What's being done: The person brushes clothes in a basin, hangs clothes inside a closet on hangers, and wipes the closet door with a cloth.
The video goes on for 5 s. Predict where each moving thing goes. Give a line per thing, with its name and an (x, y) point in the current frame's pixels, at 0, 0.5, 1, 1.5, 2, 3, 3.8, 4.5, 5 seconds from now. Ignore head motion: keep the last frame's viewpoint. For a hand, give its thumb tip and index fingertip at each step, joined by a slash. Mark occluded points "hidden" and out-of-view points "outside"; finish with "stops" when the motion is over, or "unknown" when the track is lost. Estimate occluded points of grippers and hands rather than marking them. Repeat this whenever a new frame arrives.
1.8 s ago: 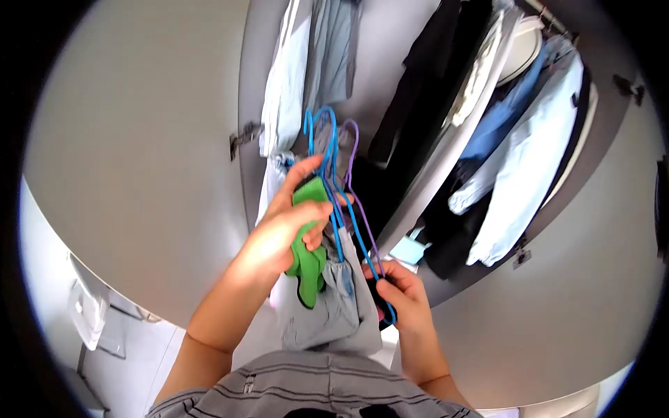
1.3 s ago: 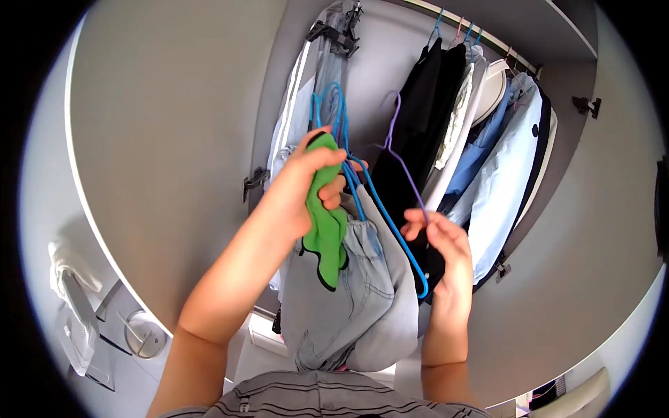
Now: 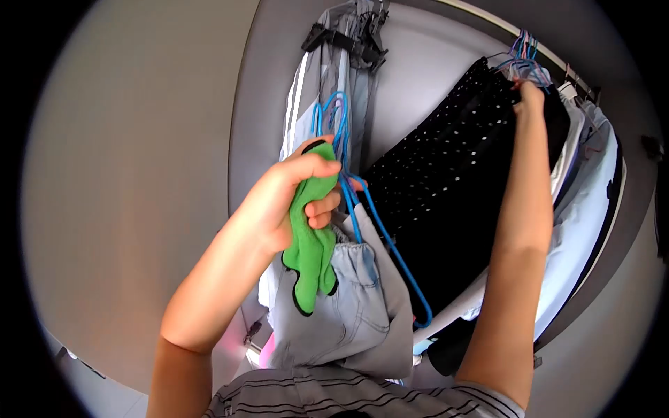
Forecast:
green and gray cleaning cloth: (309, 230) (297, 253) (303, 246) (281, 245) (287, 228) (325, 239) (289, 221) (324, 217) (356, 226)
black polka-dot garment on purple hanger: (444, 167) (426, 170) stops
pink garment on blue hanger: (268, 350) (251, 347) (411, 240) (417, 124) (367, 126) (325, 70) stops
white shirt on purple hanger: hidden hidden hidden hidden hidden (397, 239) (418, 80) (354, 56) (354, 56)
gray T-shirt on blue hanger: (395, 313) (385, 318) (388, 320) (387, 304) (388, 285) (407, 317) (414, 301) (421, 271) (435, 263)
denim shorts on blue hanger: (334, 308) (326, 312) (335, 309) (332, 313) (336, 306) (353, 306) (358, 308) (361, 292) (373, 300)
left hand: (328, 164)/(339, 142) (306, 189)/(314, 172) (322, 182)/(318, 185) (301, 173)/(309, 149) (310, 165)/(313, 134) (347, 182)/(360, 168) (317, 157)/(328, 134) (353, 167)/(351, 130) (378, 175)/(390, 167)
right hand: (514, 76)/(513, 77) (367, 296)/(359, 290) (516, 203)/(493, 175) (480, 27)/(472, 25) (376, 10)/(377, 16) (401, 256)/(387, 234) (457, 17)/(450, 13) (436, 37)/(425, 41) (433, 234)/(421, 226)

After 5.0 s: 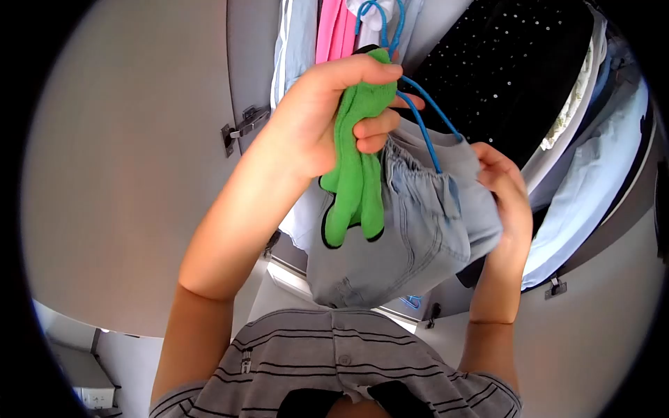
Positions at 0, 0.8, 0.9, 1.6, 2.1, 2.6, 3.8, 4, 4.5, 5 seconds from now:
green and gray cleaning cloth: (355, 155) (236, 86) (265, 120) (232, 110) (329, 110) (330, 105) (193, 158) (212, 188) (217, 215) (252, 237)
gray T-shirt on blue hanger: (473, 204) (483, 83) (497, 58) outside outside outside outside outside outside hidden
denim shorts on blue hanger: (392, 240) (367, 236) (369, 241) (362, 217) (426, 245) (519, 181) (456, 70) (456, 70) (456, 70) hidden
white closet door: (120, 167) (120, 167) (120, 167) (120, 167) (120, 167) (120, 167) (120, 167) (120, 167) (222, 167) (261, 184)
left hand: (390, 66)/(413, 56) outside (323, 22)/(358, 3) (270, 31)/(300, 4) (406, 47)/(448, 15) (415, 19)/(458, 21) (227, 53)/(258, 40) (215, 124)/(225, 112) (181, 196)/(140, 183) (216, 206)/(199, 193)
right hand: (480, 171)/(462, 155) outside unknown

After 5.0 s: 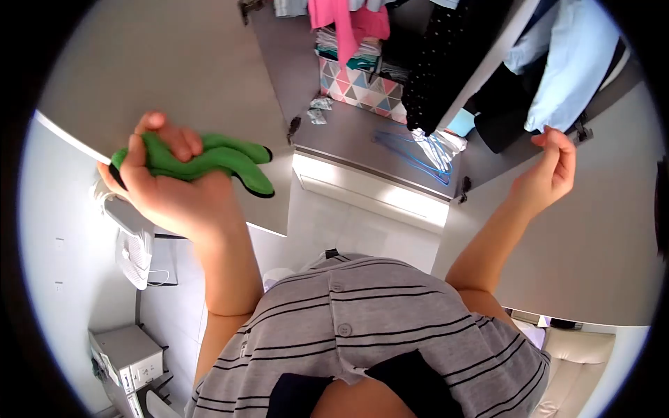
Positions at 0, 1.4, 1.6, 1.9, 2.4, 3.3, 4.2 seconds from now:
green and gray cleaning cloth: (197, 164) (408, 106) (418, 102) (442, 103) (520, 236) (485, 233) (528, 267)
white closet door: (178, 89) (431, 38) (483, 48) (554, 71) (569, 108) (569, 108) hidden
white closet door: (575, 235) (608, 233) (614, 211) (611, 170) (578, 185) (585, 147) hidden
left hand: (133, 146)/(117, 140) (419, 32)/(426, 21) (438, 39)/(437, 27) (451, 76)/(462, 46) (544, 211)/(528, 191) (536, 233)/(531, 231) (555, 257)/(540, 246)
right hand: (550, 130)/(544, 129) (551, 294)/(559, 273) (548, 259)/(571, 246) (533, 197)/(554, 182) (533, 204)/(539, 198) (465, 238)/(468, 219) (518, 290)/(514, 288)

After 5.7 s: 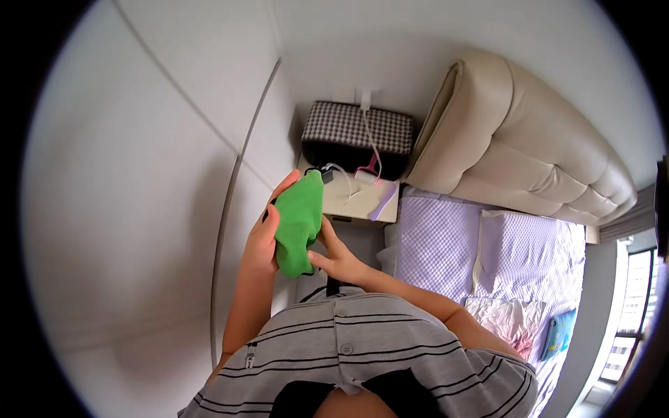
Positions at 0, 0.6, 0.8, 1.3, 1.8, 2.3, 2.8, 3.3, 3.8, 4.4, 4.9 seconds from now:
green and gray cleaning cloth: (298, 222) (338, 181) (363, 165) (322, 185) (269, 216) (396, 135) (372, 174) (348, 196) (350, 234) (350, 233) (342, 236)
short white closet door: (214, 57) (214, 57) (214, 57) (214, 57) (214, 57) (214, 57) (435, 68) (429, 59) (453, 86) (448, 63) (425, 80)
left hand: (267, 202)/(297, 178) (335, 150)/(357, 133) (375, 153)/(393, 135) (330, 196)/(350, 146) (247, 270)/(249, 192) (328, 235)/(341, 181) (298, 223)/(313, 195) (269, 230)/(285, 206) (257, 236)/(275, 215) (321, 134)/(323, 122) (292, 127)/(286, 127)
right hand: (304, 255)/(311, 210) (358, 193)/(329, 165) (372, 174)/(340, 166) (312, 182)/(293, 196) (285, 198)/(271, 203) (396, 126)/(377, 125) (387, 153)/(380, 154) (371, 169)/(352, 164) (377, 206)/(361, 207) (380, 202)/(365, 195) (369, 206)/(357, 206)

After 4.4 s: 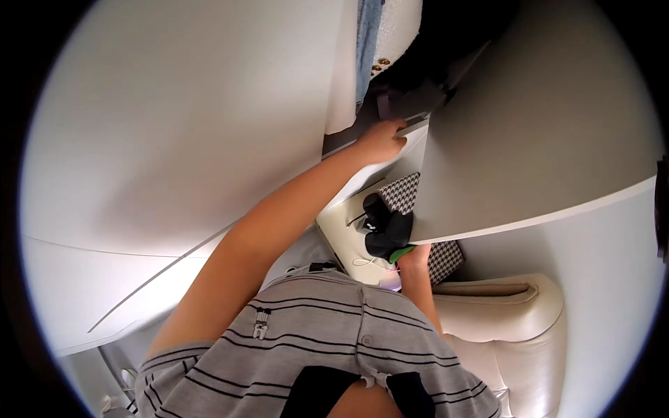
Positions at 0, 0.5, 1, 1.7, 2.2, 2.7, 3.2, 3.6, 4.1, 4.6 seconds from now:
green and gray cleaning cloth: (389, 236) (379, 236) (352, 244) (340, 235) (331, 267) (350, 266) (384, 258) (386, 267) (359, 227) (332, 200)
short white closet door: (533, 136) (505, 139) (493, 128) (469, 111) (474, 178) (503, 176) (550, 156) (562, 171) (475, 86) (417, 23)
left hand: (405, 141)/(405, 129) (363, 118)/(354, 115) (358, 179)/(354, 163) (327, 202)/(336, 185) (351, 107)/(353, 109) (339, 99)/(344, 100) (371, 78)/(367, 80) (403, 161)/(395, 146) (293, 302)/(326, 278) (297, 228)/(301, 172)
right hand: (427, 217)/(413, 206) (413, 217)/(401, 213) (382, 221)/(365, 218) (376, 208)/(351, 203) (362, 244)/(347, 250) (384, 247)/(367, 249) (418, 233)/(403, 237) (421, 247)/(404, 246) (357, 217)/(349, 224) (332, 180)/(322, 185)

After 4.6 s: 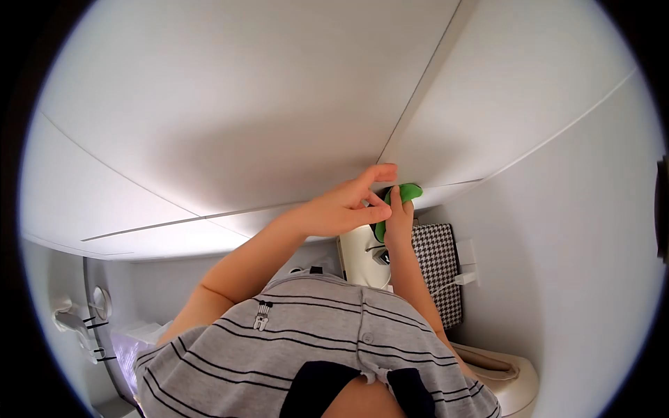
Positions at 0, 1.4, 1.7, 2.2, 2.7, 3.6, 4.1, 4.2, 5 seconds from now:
green and gray cleaning cloth: (391, 204) (487, 163) (475, 176) (406, 175) (507, 93) (465, 141) (559, 108) (556, 89) (606, 83)
short white closet door: (502, 89) (451, 108) stops
left hand: (383, 211)/(394, 170) (410, 195)/(414, 186) (385, 222)/(390, 210) (410, 215)/(413, 206) (419, 219)/(424, 208) (423, 163)/(451, 130) (428, 160)/(460, 114) (424, 160)/(451, 107) (465, 78)/(500, 49)
right hand: (397, 187)/(386, 189) (475, 141)/(486, 135) (467, 158)/(478, 152) (376, 182)/(379, 167) (476, 82)/(524, 57) (430, 145)/(451, 139) (549, 91)/(575, 104) (526, 72)/(580, 87) (603, 66)/(618, 71)

